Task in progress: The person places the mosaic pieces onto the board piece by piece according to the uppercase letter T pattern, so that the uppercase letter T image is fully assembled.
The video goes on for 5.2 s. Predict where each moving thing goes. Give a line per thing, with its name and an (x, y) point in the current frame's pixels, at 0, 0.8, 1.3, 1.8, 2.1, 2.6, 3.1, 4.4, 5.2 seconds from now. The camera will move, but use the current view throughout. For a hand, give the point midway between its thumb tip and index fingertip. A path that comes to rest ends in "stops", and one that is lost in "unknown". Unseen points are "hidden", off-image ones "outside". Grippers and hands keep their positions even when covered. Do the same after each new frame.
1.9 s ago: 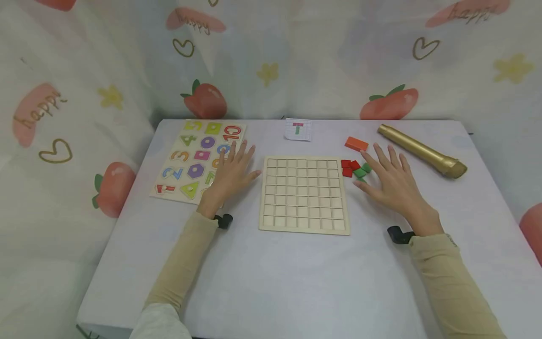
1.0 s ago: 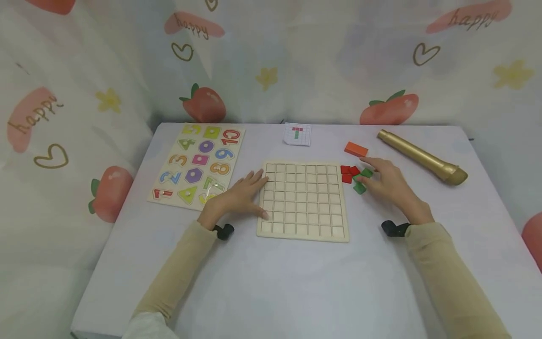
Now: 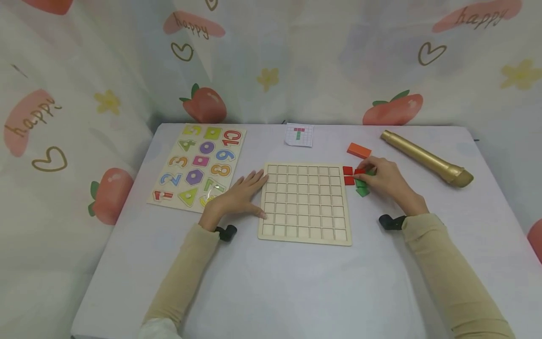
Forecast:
red square tile: (359, 172) (339, 174) (316, 174) (304, 175) (298, 176) (293, 177) (290, 175) stops
right hand: (365, 173) (348, 170) (328, 173) (316, 174) (310, 175) (304, 176) (302, 174) (317, 170) (347, 163)

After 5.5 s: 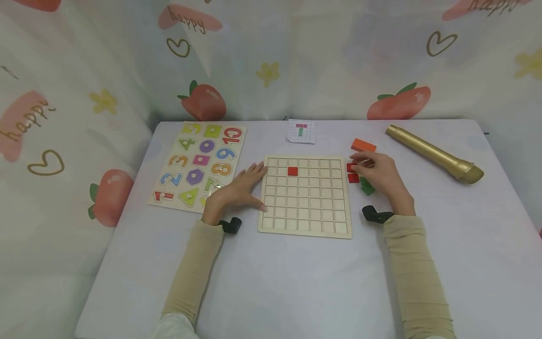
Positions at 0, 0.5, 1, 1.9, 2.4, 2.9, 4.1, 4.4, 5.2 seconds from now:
red square tile: (351, 168) (352, 168) (352, 167) (338, 163) (323, 165) (308, 170) (303, 172) stops
right hand: (360, 163) (364, 165) (364, 168) (350, 159) (335, 165) (320, 168) (315, 171) (322, 167) (354, 167)

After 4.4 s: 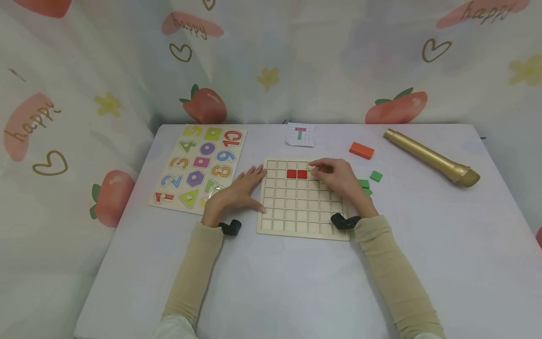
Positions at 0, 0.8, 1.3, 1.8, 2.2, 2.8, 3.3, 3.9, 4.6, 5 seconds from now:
red square tile: (351, 182) (351, 182) (351, 182) (351, 181) (351, 180) (351, 180) (350, 180) (334, 174) (317, 173) (314, 174)
right hand: (320, 170) (352, 170) (358, 177) (360, 182) (359, 182) (358, 181) (356, 175) (342, 169) (329, 172) (324, 173)

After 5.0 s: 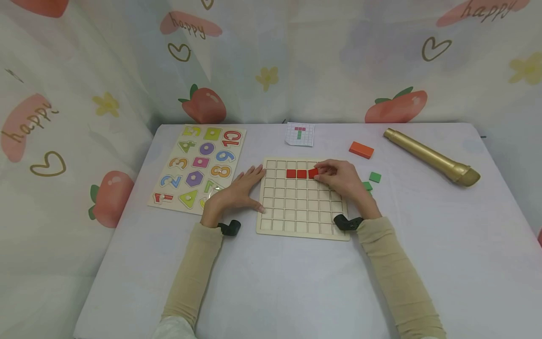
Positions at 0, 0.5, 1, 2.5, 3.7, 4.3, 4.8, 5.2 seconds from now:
green square tile: (375, 177) (375, 177) (375, 177) (376, 178) (371, 175) (354, 169) (332, 174) (316, 179)
right hand: (324, 173) (323, 174) (327, 171) (382, 170) (380, 173) (364, 167) (344, 174) (329, 178)

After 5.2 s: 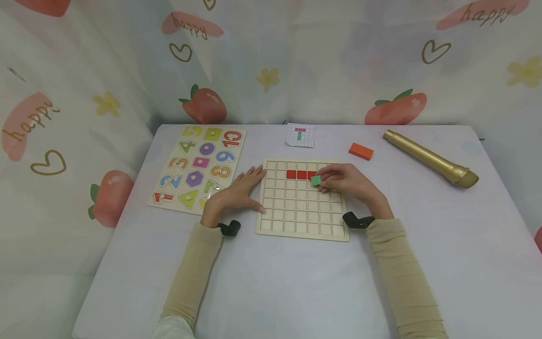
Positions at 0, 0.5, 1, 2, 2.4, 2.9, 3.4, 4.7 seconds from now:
green square tile: (316, 180) (304, 183) stops
green square tile: (365, 187) (365, 187) (365, 187) (365, 187) (365, 187) (365, 187) (364, 188) (353, 178)
right hand: (329, 179) (316, 182) (314, 184) (339, 172) (359, 172) (371, 178) (374, 187) (362, 180)

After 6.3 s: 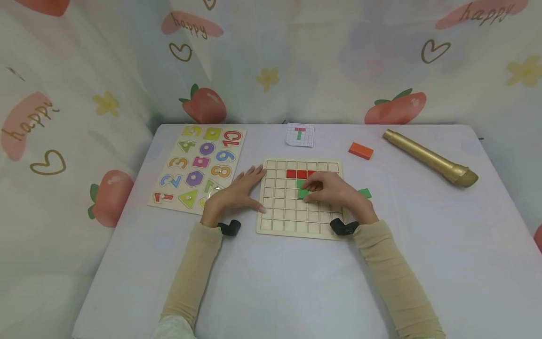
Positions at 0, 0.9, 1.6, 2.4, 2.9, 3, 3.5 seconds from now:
right hand: (312, 195) (312, 194) (328, 190) (367, 192) (373, 194) (373, 195) (374, 200)

